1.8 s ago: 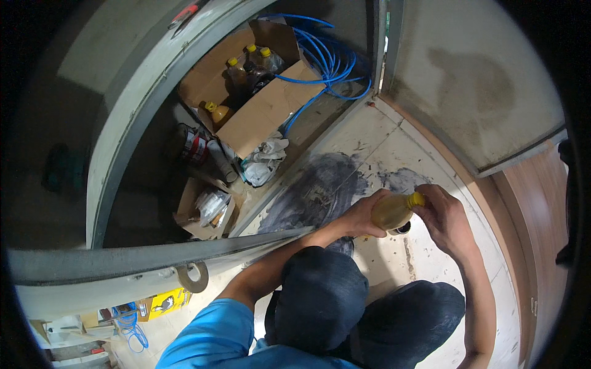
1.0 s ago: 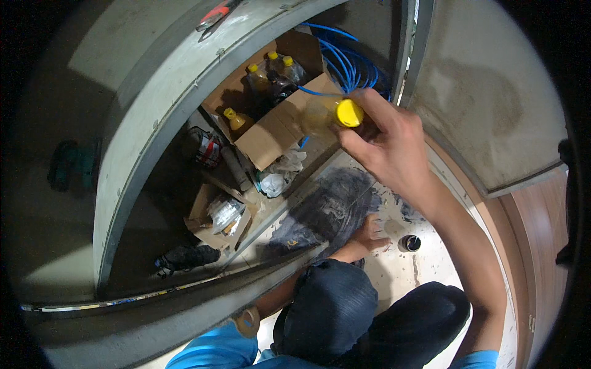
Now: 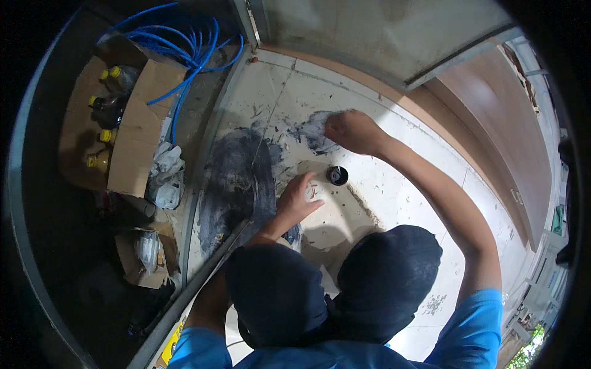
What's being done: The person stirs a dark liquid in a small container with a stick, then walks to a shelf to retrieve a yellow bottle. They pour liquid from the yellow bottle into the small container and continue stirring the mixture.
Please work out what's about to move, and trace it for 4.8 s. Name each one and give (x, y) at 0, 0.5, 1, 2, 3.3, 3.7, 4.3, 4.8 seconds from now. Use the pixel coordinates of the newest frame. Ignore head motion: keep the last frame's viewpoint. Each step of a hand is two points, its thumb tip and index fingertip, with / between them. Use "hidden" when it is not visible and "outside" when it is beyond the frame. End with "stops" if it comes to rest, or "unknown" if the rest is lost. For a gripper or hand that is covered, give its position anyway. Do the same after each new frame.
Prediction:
small dark jar: (337, 175) (331, 173) (346, 138) (403, 184) (390, 184) (387, 184) (383, 185) (383, 184)
thin stirring stick: hidden (336, 171) (365, 138) (413, 196) (403, 192) (406, 191) (394, 196) (395, 197)
left hand: (321, 201)/(313, 171) (334, 184)/(331, 159) (344, 155)/(349, 119) (392, 202)/(411, 172) (379, 202)/(398, 173) (376, 202)/(394, 172) (375, 204)/(389, 173) (372, 202)/(387, 171)
right hand: (321, 135)/(325, 132) (337, 168)/(337, 160) (372, 147)/(372, 135) (415, 203)/(419, 196) (405, 201)/(408, 197) (404, 200)/(406, 196) (398, 202)/(402, 200) (399, 201)/(402, 201)

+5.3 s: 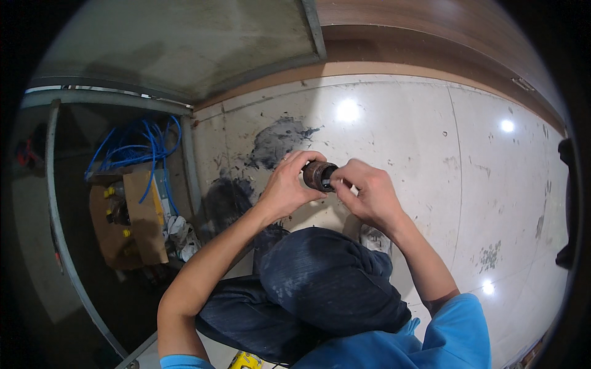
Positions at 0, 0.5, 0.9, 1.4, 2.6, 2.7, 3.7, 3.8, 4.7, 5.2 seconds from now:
small dark jar: (320, 176) (321, 175) (318, 177) (323, 175) (330, 178) (331, 177) (326, 178) (326, 178) (312, 176) (303, 177)
thin stirring stick: (329, 182) (337, 175) (329, 176) (334, 172) (339, 186) (343, 173) (336, 186) (337, 176) (319, 176) (309, 176)
left hand: (322, 196)/(323, 160) (325, 198)/(323, 161) (331, 199)/(327, 159) (331, 195)/(327, 158) (334, 199)/(328, 159) (334, 199)/(328, 159) (330, 198)/(324, 163) (330, 199)/(325, 164) (320, 196)/(317, 165) (320, 187)/(316, 165)
right hand: (340, 185)/(340, 179) (351, 180)/(344, 171) (348, 184)/(342, 175) (348, 184)/(343, 176) (344, 192)/(345, 185) (347, 186)/(349, 181) (345, 185)/(345, 180) (345, 184)/(346, 180) (329, 177)/(337, 176) (338, 171)/(343, 172)

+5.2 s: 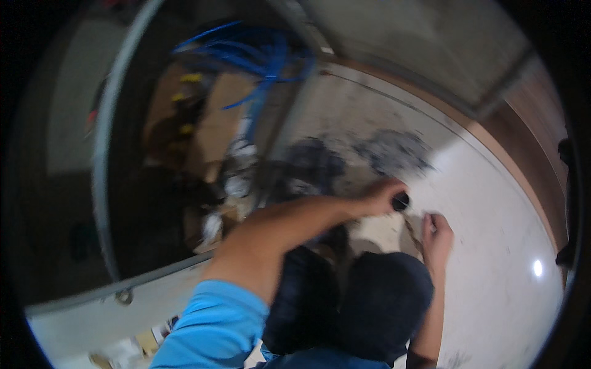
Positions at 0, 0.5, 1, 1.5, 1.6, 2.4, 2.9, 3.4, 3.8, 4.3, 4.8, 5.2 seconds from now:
opaque yellow bottle: hidden (184, 144) (188, 137) (191, 131) (188, 128) (176, 121) (334, 126) (449, 202) (436, 225) (427, 225) stops
yellow bottle cap: hidden (176, 143) hidden hidden hidden (136, 109) (273, 97) (445, 161) (429, 199) (418, 200) (417, 201) (404, 179)
left hand: (394, 211)/(405, 191) (336, 157)/(329, 157) (190, 129)/(188, 130) (184, 121)/(180, 120) (175, 117)/(171, 119) (149, 103)/(141, 113) (293, 92)/(286, 72) (460, 182)/(428, 158) (436, 211)/(419, 196) (429, 189)/(412, 200) (430, 207)/(413, 194) (419, 176)/(397, 177)
right hand: (426, 215)/(427, 217) (437, 202)/(436, 203) (428, 214)/(427, 215) (420, 222)/(419, 223) (419, 222)/(418, 223) (396, 187)/(396, 183) (359, 162)/(377, 92) (427, 212)/(458, 176) (424, 236)/(451, 205) (416, 238)/(443, 211) (417, 238)/(443, 212) (420, 247)/(441, 219)

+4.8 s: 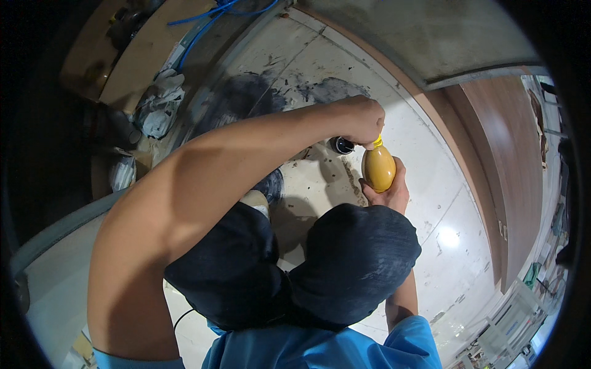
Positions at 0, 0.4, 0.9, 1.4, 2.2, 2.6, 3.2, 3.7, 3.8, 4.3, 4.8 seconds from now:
yellow bottle cap: (378, 139) (366, 116) hidden hidden hidden hidden hidden (365, 126) (367, 127) (379, 140) hidden
left hand: (387, 148)/(366, 136) (375, 119)/(350, 117) (372, 118)/(350, 103) (369, 120)/(350, 104) (364, 123)/(351, 105) (361, 123)/(347, 108) (356, 127)/(348, 112) (361, 140)/(357, 122) (367, 142)/(358, 125) (381, 153)/(369, 136) (396, 152)/(375, 133)
right hand: (364, 182)/(392, 158) (364, 193)/(386, 167) (367, 201)/(386, 172) (369, 200)/(387, 171) (372, 199)/(389, 169) (372, 198)/(391, 168) (370, 196)/(389, 167) (358, 191)/(384, 167) (356, 189)/(384, 165) (353, 182)/(384, 161) (352, 173)/(388, 157)

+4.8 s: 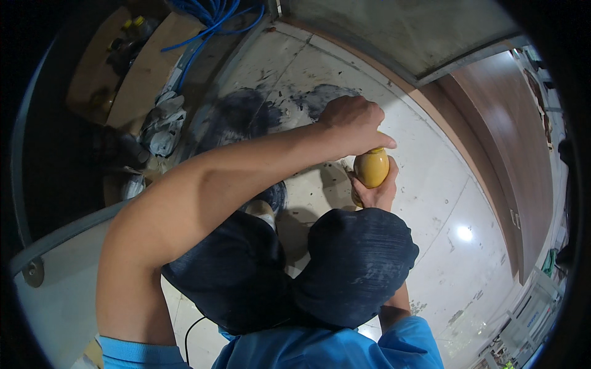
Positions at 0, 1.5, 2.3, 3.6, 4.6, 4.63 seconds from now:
opaque yellow bottle: (371, 167) (394, 151) (391, 153) (394, 97) (133, 20) (134, 20)
yellow bottle cap: hidden (376, 113) (373, 124) (379, 60) hidden hidden
left hand: (388, 148)/(365, 132) (386, 120)/(366, 109) (376, 127)/(382, 109) (377, 77)/(362, 55) (96, 32)/(77, 37) (94, 34)/(76, 40)
right hand: (350, 174)/(385, 155) (355, 161)/(385, 139) (355, 167)/(385, 139) (347, 121)/(378, 73) (347, 154)/(357, 125) (346, 157)/(356, 128)

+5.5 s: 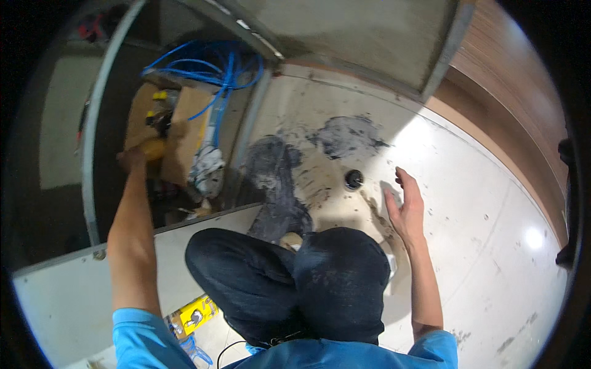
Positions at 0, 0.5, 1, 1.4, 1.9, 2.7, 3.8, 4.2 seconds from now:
small dark jar: (354, 179) (354, 180) (351, 168) (345, 163) (349, 179) (351, 185) (351, 190) (352, 192)
thin stirring stick: hidden (362, 184) (367, 175) (366, 169) (363, 181) (358, 191) (364, 200) (365, 193)
left hand: (140, 148)/(132, 153) (175, 135)/(167, 138) (330, 195)/(346, 145) (347, 186)/(352, 143) (350, 199)/(359, 160) (348, 203)/(358, 168) (343, 206)/(358, 174) (341, 209)/(357, 177)
right hand: (387, 195)/(397, 171) (354, 195)/(365, 170) (353, 188)/(366, 157) (349, 186)/(371, 151) (368, 187)/(376, 181) (367, 204)/(368, 195) (366, 207)/(365, 203) (367, 204)/(367, 201)

